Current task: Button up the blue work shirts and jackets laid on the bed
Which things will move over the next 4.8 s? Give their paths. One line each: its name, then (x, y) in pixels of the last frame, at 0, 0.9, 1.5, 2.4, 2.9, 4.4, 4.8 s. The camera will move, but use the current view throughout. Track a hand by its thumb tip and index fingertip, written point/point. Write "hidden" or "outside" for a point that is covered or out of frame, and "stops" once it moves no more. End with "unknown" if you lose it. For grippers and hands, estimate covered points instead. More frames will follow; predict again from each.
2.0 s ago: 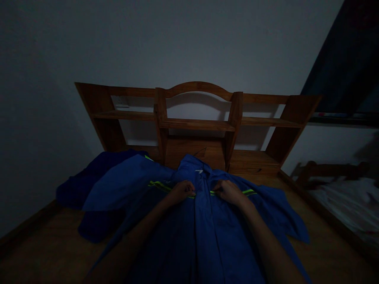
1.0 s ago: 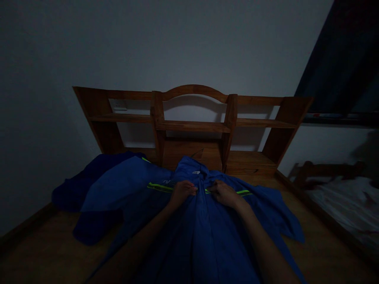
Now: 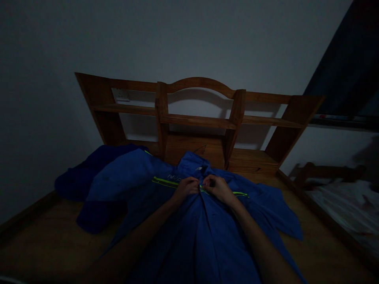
blue work shirt with neon stripe: (203, 226) (203, 227) (202, 229) (196, 239) (193, 252) stops
left hand: (200, 183)/(199, 183) (203, 187)/(201, 181) (203, 191)/(202, 182) (193, 223)/(197, 221) (193, 225)/(198, 226) (197, 231)/(193, 226) (197, 231)/(192, 226)
right hand: (204, 187)/(203, 184) (204, 184)/(205, 187) (202, 185)/(204, 189) (218, 239)/(209, 231) (207, 237)/(200, 228) (202, 238)/(201, 233) (202, 239)/(201, 229)

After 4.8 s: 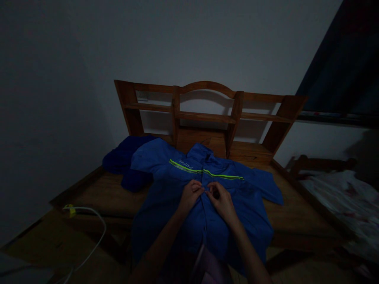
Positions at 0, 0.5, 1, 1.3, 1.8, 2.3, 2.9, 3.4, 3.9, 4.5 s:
blue work shirt with neon stripe: (203, 200) (203, 200) (203, 200) (203, 200) (204, 200) (203, 201) (203, 201) (202, 200) (203, 196) (204, 184)
left hand: (205, 189)/(201, 187) (205, 189)/(202, 186) (204, 190)/(202, 187) (205, 192)/(205, 188) (207, 194)/(206, 188) (208, 190)/(205, 185) (208, 191)/(206, 186) (167, 163)/(160, 152) (166, 144)/(166, 144) (178, 153)/(179, 150)
right hand: (208, 192)/(208, 187) (210, 191)/(206, 185) (211, 191)/(206, 186) (211, 190)/(207, 188) (212, 189)/(210, 189) (215, 191)/(208, 186) (214, 190)/(208, 185) (251, 184)/(257, 178) (253, 172)/(252, 171) (239, 173)/(241, 163)

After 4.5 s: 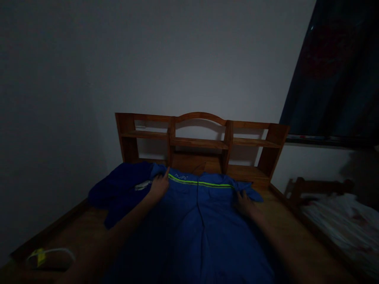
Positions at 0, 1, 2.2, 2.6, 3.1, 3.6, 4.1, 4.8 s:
left hand: (171, 183)/(172, 179) (197, 231)/(202, 233) (202, 225)/(202, 225) (201, 228)/(200, 223) (201, 229)/(200, 222) (202, 226)/(200, 222) (204, 227)/(202, 222) (201, 229)/(204, 224)
right hand: (236, 203)/(237, 192) (218, 243)/(208, 231) (208, 228)/(206, 230) (208, 230)/(205, 230) (208, 232)/(204, 229) (207, 230)/(206, 228) (210, 223)/(208, 229) (210, 224)/(208, 227)

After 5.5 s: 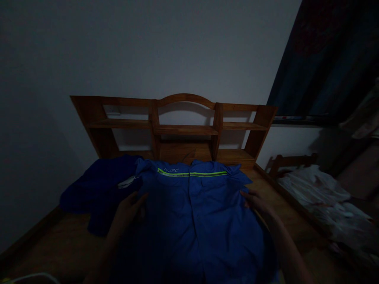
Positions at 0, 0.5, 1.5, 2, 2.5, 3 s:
left hand: (149, 195)/(146, 196) (166, 184)/(159, 171) (198, 231)/(199, 234) (202, 229)/(205, 228) (202, 230)/(206, 229) (202, 227)/(201, 222)

